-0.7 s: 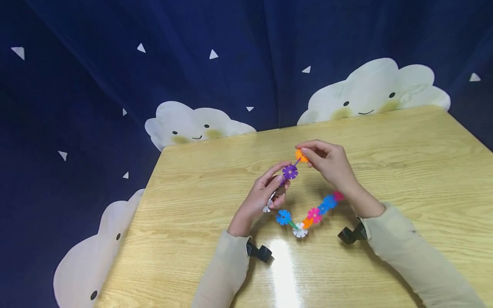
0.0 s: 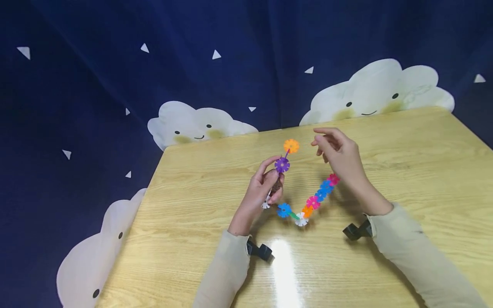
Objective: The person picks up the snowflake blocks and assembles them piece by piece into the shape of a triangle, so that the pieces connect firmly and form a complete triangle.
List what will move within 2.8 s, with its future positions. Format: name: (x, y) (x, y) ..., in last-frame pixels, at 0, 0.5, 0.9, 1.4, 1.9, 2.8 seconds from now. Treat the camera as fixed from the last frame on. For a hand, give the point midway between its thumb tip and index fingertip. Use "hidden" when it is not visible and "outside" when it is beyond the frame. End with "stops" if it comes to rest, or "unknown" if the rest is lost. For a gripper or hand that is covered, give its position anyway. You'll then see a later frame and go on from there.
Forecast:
orange snowflake block: (291, 146) (253, 131) (257, 138) (271, 147) (273, 154) (273, 161)
multicolored chain of snowflake blocks: (285, 210) (272, 193) (282, 195) (289, 204) (290, 207) (283, 216)
left hand: (281, 164) (252, 153) (261, 158) (271, 160) (275, 158) (273, 164)
right hand: (316, 135) (308, 147) (303, 147) (295, 154) (288, 161) (283, 171)

